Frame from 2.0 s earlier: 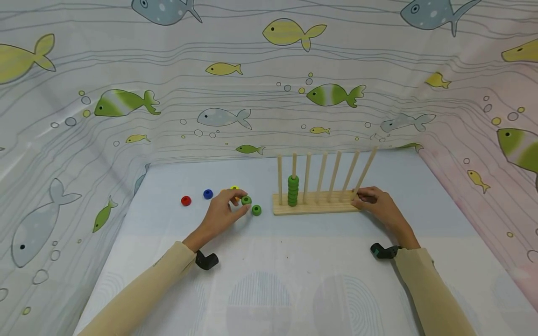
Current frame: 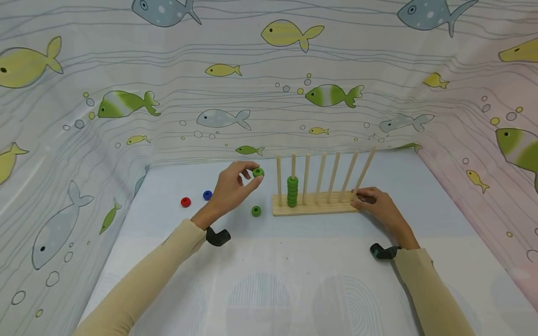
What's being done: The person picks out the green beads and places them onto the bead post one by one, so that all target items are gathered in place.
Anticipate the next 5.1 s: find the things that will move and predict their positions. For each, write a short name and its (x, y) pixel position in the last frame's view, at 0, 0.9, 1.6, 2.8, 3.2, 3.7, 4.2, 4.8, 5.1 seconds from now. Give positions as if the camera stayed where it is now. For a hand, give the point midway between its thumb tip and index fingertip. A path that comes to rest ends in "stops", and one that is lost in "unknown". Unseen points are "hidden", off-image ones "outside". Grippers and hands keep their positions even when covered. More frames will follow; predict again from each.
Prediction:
green bead: (258, 173) (258, 166) (264, 155) (290, 148) (293, 151) (293, 174) stops
left hand: (255, 173) (254, 165) (260, 155) (287, 148) (291, 150) (285, 152) (278, 160) (270, 172) (266, 179)

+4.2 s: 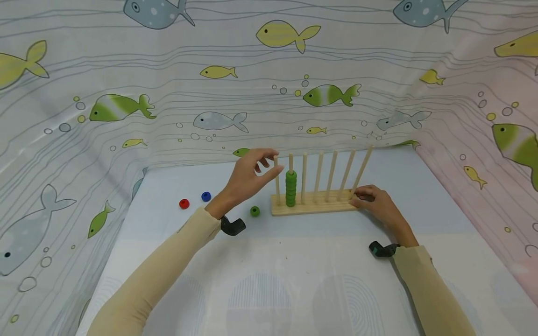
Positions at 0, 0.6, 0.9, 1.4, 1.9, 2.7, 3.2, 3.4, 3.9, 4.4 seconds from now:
left hand: (275, 162) (268, 173) (264, 181) (259, 193) (253, 205) (251, 212) stops

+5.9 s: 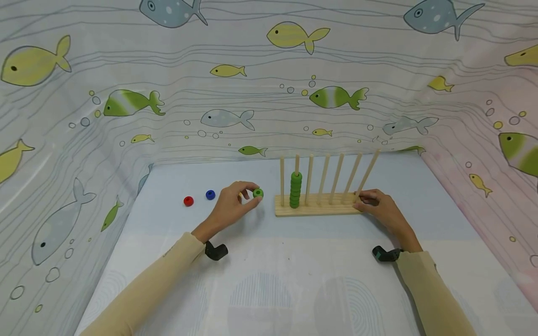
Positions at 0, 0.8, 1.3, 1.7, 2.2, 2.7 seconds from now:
green bead: (258, 193) (262, 179) (265, 171) (268, 163) (274, 154) (281, 148)
left hand: (255, 194) (259, 180) (261, 171) (264, 163) (271, 155) (278, 149)

